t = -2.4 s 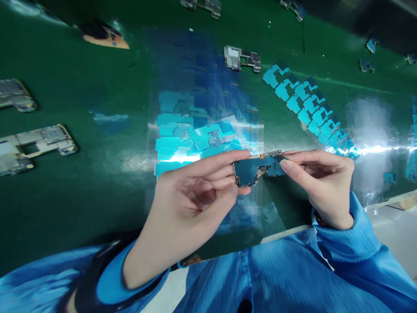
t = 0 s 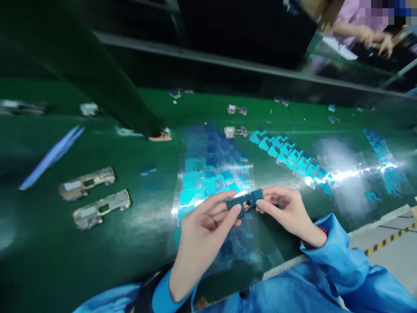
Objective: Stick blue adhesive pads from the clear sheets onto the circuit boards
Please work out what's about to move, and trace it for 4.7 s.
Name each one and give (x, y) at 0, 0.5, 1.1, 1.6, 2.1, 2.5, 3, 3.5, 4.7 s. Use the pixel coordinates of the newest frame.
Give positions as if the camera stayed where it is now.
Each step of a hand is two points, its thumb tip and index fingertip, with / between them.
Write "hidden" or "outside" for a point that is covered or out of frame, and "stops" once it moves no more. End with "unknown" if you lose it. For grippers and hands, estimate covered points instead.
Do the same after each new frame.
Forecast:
notched circuit board: (245, 203) (272, 111) (282, 116) (297, 124) stops
blue adhesive pad: (243, 201) (270, 110) (281, 116) (296, 125) stops
notched circuit board: (237, 110) (237, 110) (237, 106) (212, 200) (174, 228) (187, 256) (196, 258) (191, 240) (221, 209)
clear plastic backing sheet: hidden hidden hidden hidden (237, 198) (234, 202) (234, 208) (236, 215) (271, 200)
left hand: (245, 205)/(237, 193) (232, 195)/(232, 191) (221, 188)/(224, 186) (214, 179)/(215, 173) (197, 178)/(202, 201) (231, 190)/(210, 214) (241, 198)/(212, 232) (221, 179)/(215, 204) (216, 187)/(231, 185)
right hand: (256, 206)/(258, 199) (276, 106)/(277, 106) (241, 100)/(241, 97) (226, 203)/(218, 176) (251, 205)/(244, 195) (253, 233)/(244, 210) (250, 212)/(240, 206) (259, 221)/(256, 227) (282, 176)/(283, 176)

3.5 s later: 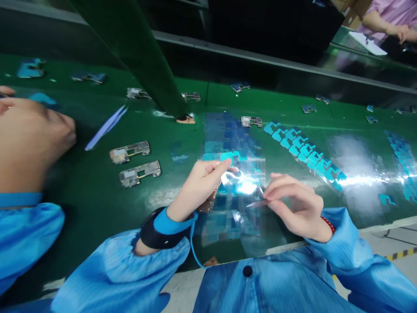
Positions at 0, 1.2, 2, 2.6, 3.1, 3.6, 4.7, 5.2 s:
notched circuit board: (208, 202) (235, 180) (247, 172) stops
blue adhesive pad: hidden (289, 160) (246, 173) (245, 169) stops
clear plastic backing sheet: (248, 187) (280, 180) (265, 197) stops
left hand: (235, 159)/(228, 181) (231, 165)/(243, 167) (248, 189)/(255, 170) (248, 190)/(254, 171) (248, 191)/(253, 172) (249, 189)/(254, 171) (254, 183)/(253, 172) (253, 179)/(250, 177)
right hand: (267, 197)/(264, 201) (292, 161)/(293, 162) (271, 178)/(272, 176) (270, 178)/(272, 175) (270, 177)/(271, 176) (269, 178)/(271, 175) (269, 177)/(270, 176) (265, 181)/(266, 179)

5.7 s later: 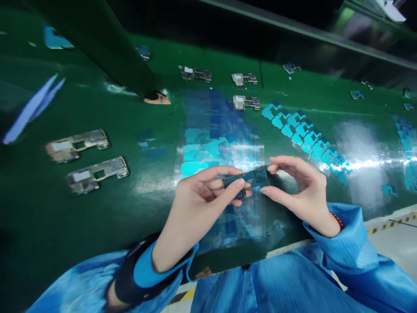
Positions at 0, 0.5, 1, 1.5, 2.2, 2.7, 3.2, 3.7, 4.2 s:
notched circuit board: (247, 181) (248, 188) (375, 89) stops
blue adhesive pad: (246, 178) (248, 183) (374, 89) stops
notched circuit board: (244, 79) (244, 79) (244, 79) (260, 60) hidden hidden hidden (156, 180) (179, 167)
notched circuit board: (196, 75) (196, 75) (196, 75) (196, 75) (224, 74) (170, 92) (121, 111) stops
clear plastic backing sheet: (268, 206) hidden hidden hidden hidden hidden hidden (255, 184) (268, 182)
left hand: (251, 179)/(243, 175) (249, 175)/(241, 166) (238, 174)/(238, 168) (236, 173)/(237, 171) (242, 169)/(243, 178) (263, 211)/(246, 225) (208, 182)/(204, 196) (192, 148)/(202, 142) (196, 137)/(209, 146)
right hand: (262, 187)/(268, 163) (264, 179)/(265, 180) (300, 77)/(304, 72) (263, 76)/(264, 72) (229, 72)/(229, 72) (186, 94)/(192, 88) (185, 124)/(180, 119) (257, 198)/(247, 177) (282, 186)/(277, 171)

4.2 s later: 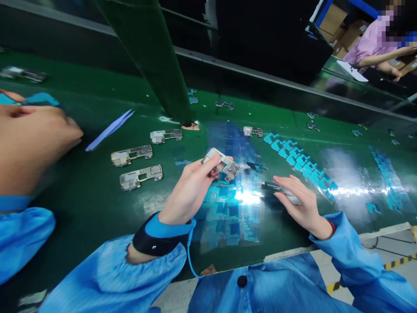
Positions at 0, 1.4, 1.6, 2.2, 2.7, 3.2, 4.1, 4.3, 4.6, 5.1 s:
notched circuit board: (222, 164) (248, 177) (247, 174) (244, 168) (246, 172) (250, 189) (250, 177) (252, 176) (247, 171) (253, 177)
clear plastic backing sheet: (267, 187) hidden (266, 188) (341, 182) (349, 185) (344, 180) stops
blue adhesive pad: hidden hidden hidden hidden hidden (254, 187) (256, 179) (258, 178) (279, 176) (258, 179)
left hand: (221, 153)/(228, 159) (245, 170)/(250, 177) (241, 166)/(245, 173) (237, 158)/(236, 162) (241, 173)/(235, 167) (258, 188)/(252, 192) (242, 181)/(242, 185) (242, 178)/(244, 182) (241, 176)/(241, 163) (246, 180)/(246, 172)
right hand: (278, 195)/(274, 182) (320, 150)/(304, 159) (283, 174)/(271, 195) (346, 147)/(340, 162) (349, 163)/(345, 165) (263, 198)/(253, 199) (271, 181)/(272, 181) (275, 181)/(276, 184) (288, 179)/(287, 180) (274, 178)/(276, 180)

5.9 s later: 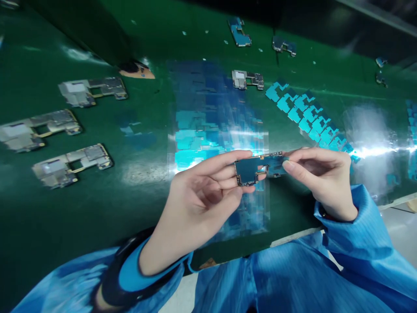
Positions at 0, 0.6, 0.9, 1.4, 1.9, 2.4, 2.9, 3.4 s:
notched circuit board: (259, 168) (259, 168) (258, 167) (258, 167) (255, 168) (252, 170) (251, 169) (260, 135)
blue adhesive pad: (255, 168) (254, 167) (254, 167) (254, 166) (251, 166) (250, 167) (249, 166) (257, 131)
left hand: (252, 185)/(254, 154) (251, 184)/(254, 155) (252, 183)/(253, 155) (255, 179)/(251, 154) (248, 172)/(247, 158) (248, 171)/(245, 161) (249, 171)/(243, 162) (239, 155)/(238, 153)
right hand: (282, 166)/(286, 165) (281, 165)/(283, 164) (280, 165)/(283, 166) (279, 166)/(282, 166) (277, 170)/(279, 171) (272, 174)/(275, 166) (272, 168)/(273, 156) (266, 132)/(270, 139)

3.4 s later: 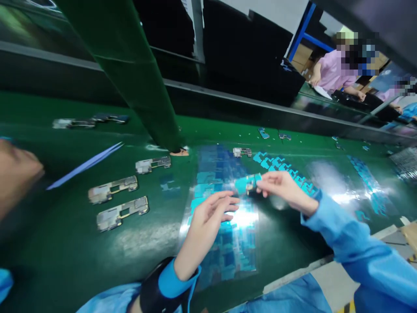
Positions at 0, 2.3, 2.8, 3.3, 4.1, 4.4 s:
blue adhesive pad: hidden hidden hidden (265, 206) (254, 228) (256, 225)

